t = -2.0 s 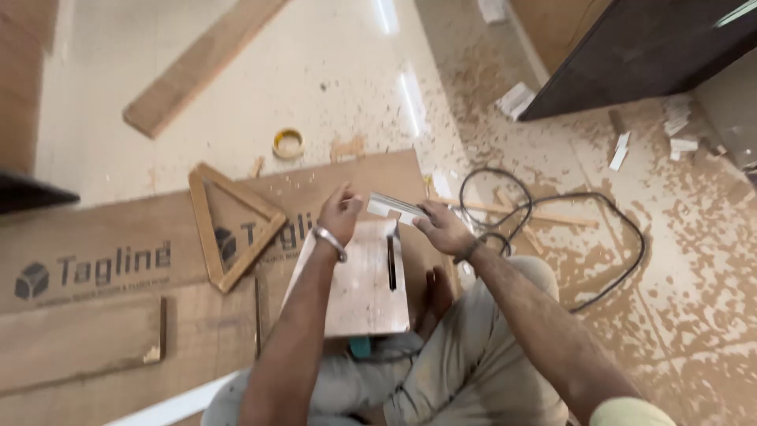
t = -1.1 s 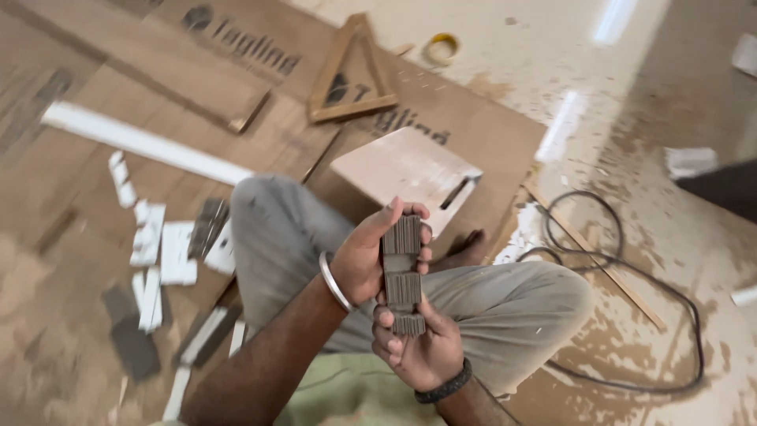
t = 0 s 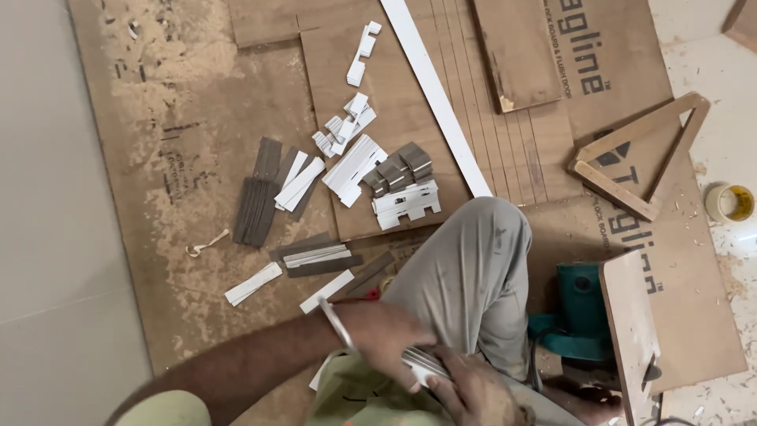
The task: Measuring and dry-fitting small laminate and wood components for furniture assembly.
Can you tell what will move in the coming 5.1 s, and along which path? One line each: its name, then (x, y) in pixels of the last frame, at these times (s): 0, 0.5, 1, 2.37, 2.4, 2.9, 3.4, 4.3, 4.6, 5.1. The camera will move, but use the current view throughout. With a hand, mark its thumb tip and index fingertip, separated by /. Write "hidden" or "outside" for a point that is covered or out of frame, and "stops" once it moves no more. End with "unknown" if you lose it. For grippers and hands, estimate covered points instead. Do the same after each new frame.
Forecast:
stack of notched laminate strips: (428, 367) (436, 334) (400, 147) (380, 158) stops
stack of white and brown laminate strips: (335, 333) (335, 333) (335, 333) (335, 333) (335, 333) (335, 333) (335, 333) (335, 333) (299, 316) (247, 362)
left hand: (421, 389)/(437, 350) (418, 359)/(422, 319) (405, 163)/(381, 152) (293, 167)/(279, 161) (293, 167)/(279, 163) (271, 182)/(253, 169) (318, 342)/(298, 320) (311, 319)/(269, 305) (310, 312)/(287, 301) (259, 315)/(245, 305)
right hand: (432, 381)/(433, 351) (442, 349)/(445, 317) (440, 380)/(461, 334) (431, 367)/(450, 322) (431, 366)/(449, 321) (420, 375)/(455, 326) (415, 370)/(449, 318) (409, 418)/(428, 374) (407, 418)/(425, 373) (421, 420)/(435, 379)

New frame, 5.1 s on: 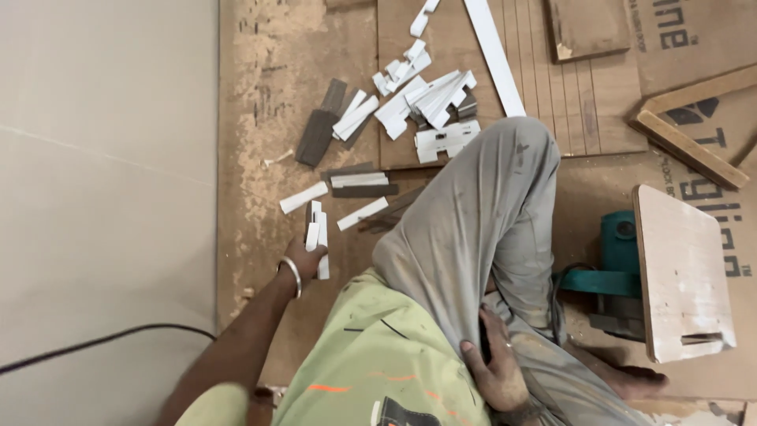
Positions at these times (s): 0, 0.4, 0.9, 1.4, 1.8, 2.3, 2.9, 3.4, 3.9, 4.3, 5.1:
stack of white and brown laminate strips: (317, 237) (543, 292) (705, 357) (703, 369) outside outside outside outside outside outside outside
plain white laminate strip: hidden hidden hidden (312, 238) (327, 260) (356, 272) stops
left hand: (326, 249)/(316, 242) (440, 311)/(439, 285) (455, 344)/(472, 318) (317, 245)/(320, 233) (338, 261)/(330, 234) (493, 331)/(516, 298) (483, 330)/(502, 302) (473, 306)/(489, 276) (504, 295)/(510, 288) (499, 305)/(506, 281) (519, 334)/(522, 309)
right hand: (467, 344)/(484, 310) (465, 323)/(475, 291) (485, 321)/(475, 305) (489, 319)/(474, 300) (488, 323)/(473, 299) (478, 340)/(495, 308) (488, 347)/(502, 321) (505, 345)/(495, 323) (499, 346)/(485, 335) (506, 345)/(497, 331) (510, 349)/(505, 339)

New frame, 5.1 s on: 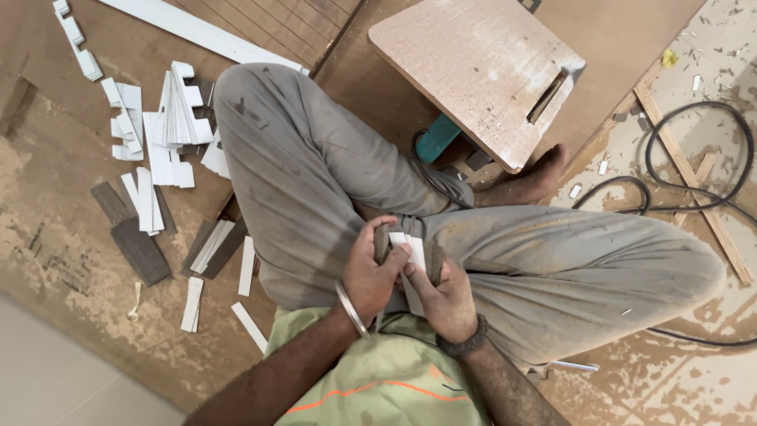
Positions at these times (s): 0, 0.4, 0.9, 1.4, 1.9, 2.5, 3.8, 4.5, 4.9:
stack of white and brown laminate strips: (405, 263) (400, 258) (400, 269) (393, 262) (389, 259) (396, 252) (380, 242) (397, 247) (392, 232)
left hand: (407, 247)/(397, 221) (409, 243)/(387, 207) (395, 236)/(396, 211) (381, 234)/(386, 209) (382, 227)/(383, 206) (398, 219)/(391, 199) (372, 184)/(372, 192) (391, 198)/(387, 202) (392, 199)/(382, 201)
right hand: (411, 266)/(402, 260) (409, 272)/(406, 264) (410, 266)/(393, 258) (404, 266)/(395, 249) (407, 265)/(403, 247) (403, 252)/(418, 223) (381, 270)/(385, 238) (410, 296)/(394, 271) (400, 280)/(400, 261)

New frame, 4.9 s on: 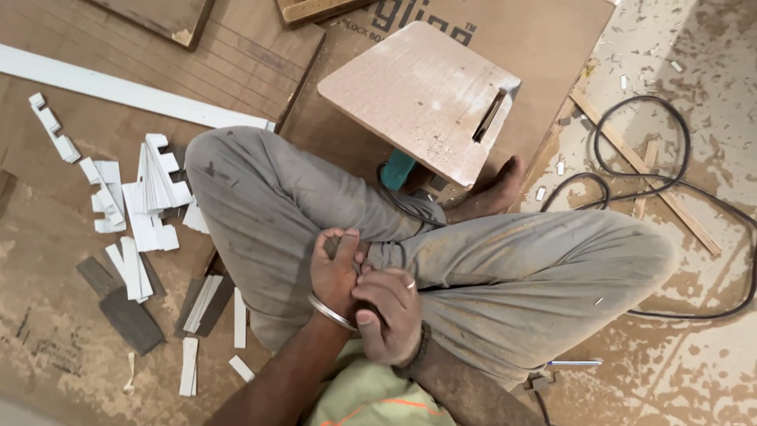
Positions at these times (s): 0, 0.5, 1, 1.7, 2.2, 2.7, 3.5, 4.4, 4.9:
stack of white and brown laminate strips: (352, 265) (348, 292) (363, 299) (386, 293) (421, 287) (381, 323) (328, 369) (269, 344) (209, 293)
left hand: (352, 233)/(343, 236) (336, 234)/(338, 243) (374, 294)/(363, 293) (414, 317)/(406, 323) (426, 297)/(416, 277) unknown
right hand: (361, 312)/(360, 293) (350, 330)/(356, 291) (363, 350)/(354, 323) (374, 346)/(373, 314) (470, 337)/(480, 228) (396, 283)/(388, 230) (493, 206)/(388, 182) (316, 288)/(310, 225) (343, 286)/(333, 236)

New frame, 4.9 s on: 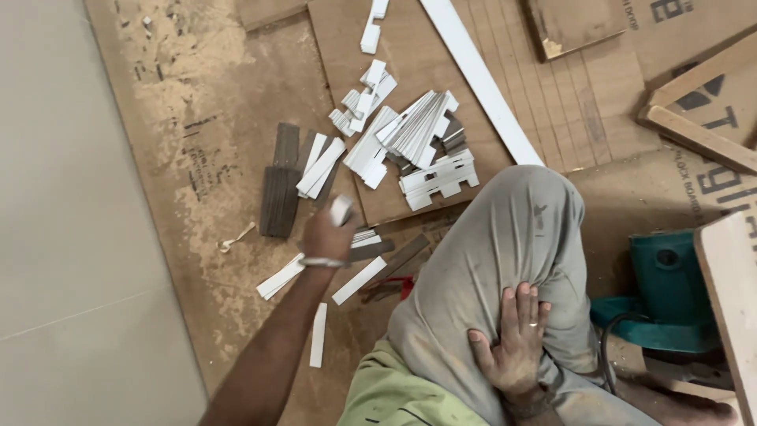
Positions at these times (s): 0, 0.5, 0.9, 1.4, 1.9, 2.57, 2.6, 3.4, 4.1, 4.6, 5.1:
stack of white and brown laminate strips: (341, 213) (353, 179) (344, 185) (331, 193) (421, 298) (489, 370) (490, 371) (485, 354) (480, 327) (478, 333) (477, 347)
notched white laminate strip: hidden (370, 172) (372, 166) (362, 170) (475, 271) (524, 381) (518, 376) (525, 378) (492, 336) (487, 332) hidden
left hand: (355, 214)/(345, 207) (366, 193)/(362, 172) (369, 191)/(361, 175) (352, 200)/(344, 200) (444, 310)/(437, 303) (486, 313)/(498, 340) (488, 313)/(498, 340) (464, 295)/(496, 321) (474, 314)/(478, 311) (478, 324)/(473, 310) (501, 340)/(469, 294)
right hand: (473, 332)/(510, 291) (476, 328)/(510, 289) (478, 326)/(510, 288) (480, 326)/(510, 290) (496, 329)/(495, 306) (531, 418)/(521, 418) (529, 417)/(519, 418) (517, 412)/(524, 397) (495, 376)/(516, 358) (483, 372)/(503, 330) (499, 381)/(496, 338)

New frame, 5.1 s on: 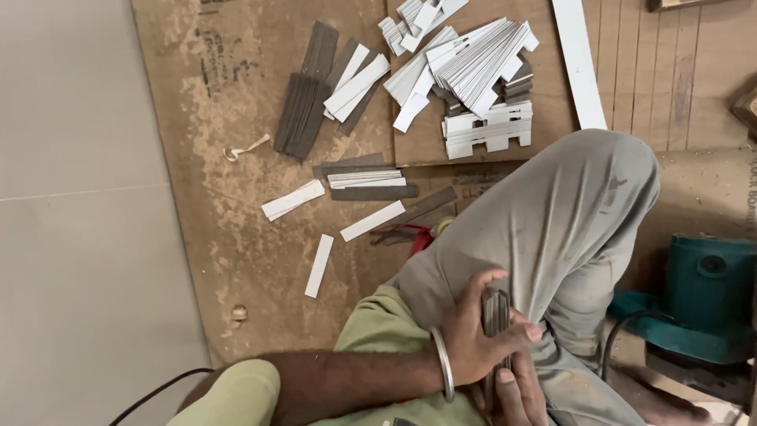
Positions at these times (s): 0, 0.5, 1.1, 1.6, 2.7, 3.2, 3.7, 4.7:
stack of white and brown laminate strips: (496, 331) (503, 344) (531, 370) (544, 367) (521, 369) (509, 389) (490, 338) (489, 331)
notched white laminate strip: hidden hidden hidden hidden hidden (514, 399) (491, 342) (491, 335)
left hand: (537, 335)/(504, 279) (545, 324)/(526, 276) (586, 347)/(570, 337) (605, 346)/(590, 330) (588, 343)/(570, 345) (565, 357)/(547, 358) (318, 147)/(261, 120) (296, 150)/(284, 137)
right hand: (507, 368)/(509, 324) (506, 381)/(513, 345) (533, 405)/(539, 361) (541, 409)/(545, 371) (521, 391)/(492, 387) (508, 421)/(466, 401) (489, 365)/(467, 358) (489, 364)/(468, 352)

